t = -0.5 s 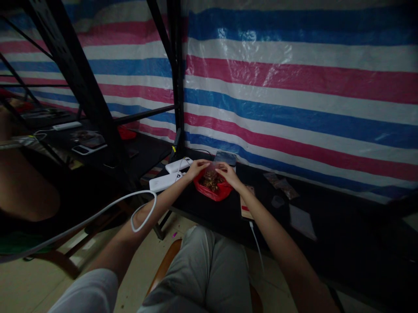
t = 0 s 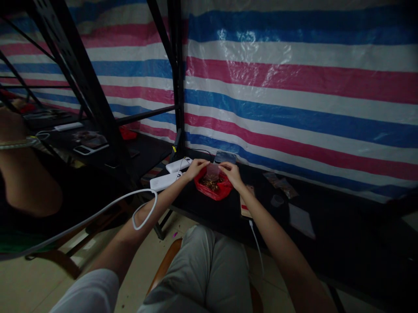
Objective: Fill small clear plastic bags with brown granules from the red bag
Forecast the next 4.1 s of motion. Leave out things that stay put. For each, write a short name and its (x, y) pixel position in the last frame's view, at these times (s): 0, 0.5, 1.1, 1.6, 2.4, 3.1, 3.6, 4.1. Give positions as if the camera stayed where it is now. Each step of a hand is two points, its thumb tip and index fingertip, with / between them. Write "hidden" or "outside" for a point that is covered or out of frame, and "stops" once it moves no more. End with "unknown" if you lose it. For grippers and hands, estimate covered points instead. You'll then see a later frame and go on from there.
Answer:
left hand: (211, 163)/(211, 166) (210, 172)/(210, 172) (208, 172)/(207, 173) (210, 178)/(208, 177) (210, 178)/(210, 176) (214, 182)/(210, 180) (214, 178)/(213, 175) (214, 178)/(215, 175)
right hand: (219, 167)/(218, 166) (219, 170)/(218, 167) (217, 176)/(217, 175) (217, 178)/(217, 179) (219, 181)/(219, 180) (216, 181)/(217, 180) (220, 178)/(219, 179) (221, 177)/(220, 177)

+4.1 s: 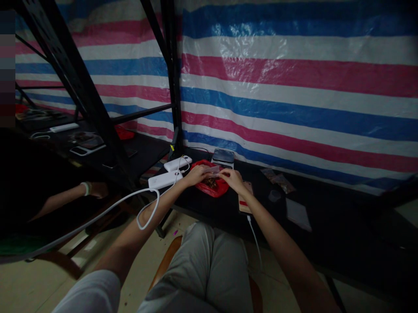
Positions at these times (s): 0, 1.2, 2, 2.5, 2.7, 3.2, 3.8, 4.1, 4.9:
small clear plastic zip bag: (214, 171) (214, 173) (222, 176) (278, 191) (299, 199) (305, 212) (297, 210) stops
small clear plastic zip bag: (268, 174) (268, 174) (268, 174) (268, 174) (268, 174) (268, 174) (279, 176) (278, 175) (234, 165)
left hand: (212, 175)/(212, 173) (216, 178)/(213, 178) (222, 178)/(223, 178) (276, 199)/(271, 199) (295, 207)/(286, 209) (303, 201)/(288, 206) (283, 176)/(280, 174) (286, 176)/(284, 176) (241, 159)/(236, 163)
right hand: (219, 174)/(218, 175) (218, 177)/(217, 177) (229, 178)/(229, 179) (294, 202)/(289, 205) (308, 211)/(304, 215) (319, 220)/(314, 231) (309, 219)/(311, 233) (323, 220)/(318, 231) (237, 162)/(236, 161)

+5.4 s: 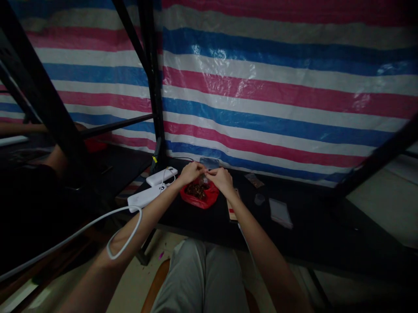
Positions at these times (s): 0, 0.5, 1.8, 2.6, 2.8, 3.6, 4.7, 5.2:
small clear plastic zip bag: (204, 177) (202, 177) (198, 179) (195, 180) (195, 180) (198, 175) stops
left hand: (207, 169)/(205, 173) (202, 172)/(202, 175) (194, 173)/(192, 171) (194, 173)/(193, 173) (194, 178)/(193, 180) (194, 177)/(193, 179) unknown
right hand: (205, 172)/(207, 172) (206, 171)/(205, 172) (204, 184)/(198, 173) (202, 176)/(199, 175) (202, 178)/(199, 176) (202, 181)/(200, 179) (204, 179)/(203, 178) (205, 178)/(204, 180)

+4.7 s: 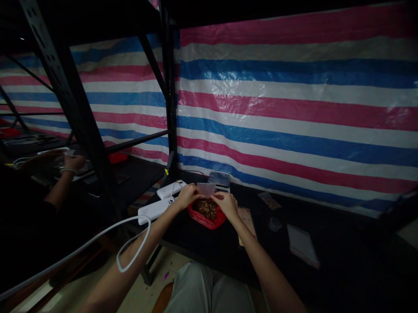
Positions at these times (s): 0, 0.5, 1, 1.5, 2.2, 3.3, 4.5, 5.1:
small clear plastic zip bag: (206, 190) (208, 191) (215, 192) (213, 192) (226, 207) (306, 242) stops
small clear plastic zip bag: (269, 201) (269, 201) (269, 201) (269, 201) (269, 201) (272, 200) (237, 191) (215, 205)
right hand: (213, 196)/(212, 195) (213, 196)/(213, 197) (216, 199)/(216, 200) (218, 199)/(218, 199) (224, 212)/(226, 214) (322, 255)/(323, 268) (242, 194)/(238, 194) (218, 204)/(216, 204)

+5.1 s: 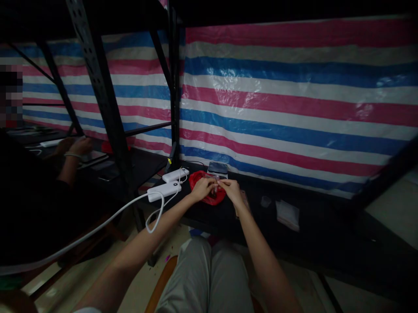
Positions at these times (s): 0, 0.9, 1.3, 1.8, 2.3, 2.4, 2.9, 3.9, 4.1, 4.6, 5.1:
small clear plastic zip bag: (216, 184) (218, 187) (219, 187) (220, 187) (219, 179) (222, 181) (212, 174) (209, 181) stops
left hand: (218, 185)/(218, 189) (220, 186)/(219, 190) (220, 187)/(220, 189) (221, 187)/(219, 185) (218, 177)/(215, 177) (221, 179)/(218, 178) (208, 168)/(210, 174) (206, 179)/(207, 177) (207, 180)/(206, 180) (205, 179)/(205, 182) (202, 177)/(203, 177)
right hand: (219, 182)/(217, 183) (219, 184)/(218, 184) (220, 183)/(219, 183) (221, 184)/(220, 183) (222, 179)/(222, 178) (220, 180)/(221, 177) (215, 180)/(214, 172) (213, 177)/(211, 175) (211, 180)/(213, 176) (211, 182)/(212, 178) (210, 184)/(210, 183)

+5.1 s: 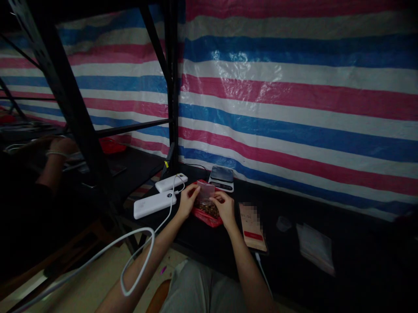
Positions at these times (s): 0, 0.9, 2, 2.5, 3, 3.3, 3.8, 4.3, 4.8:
small clear plastic zip bag: (206, 193) (208, 195) (209, 195) (208, 194) (210, 197) (210, 202) (210, 197) (209, 204) (209, 206)
left hand: (201, 189)/(202, 188) (201, 195)/(203, 196) (200, 195)/(202, 196) (202, 195)/(203, 195) (204, 197)/(205, 197) stops

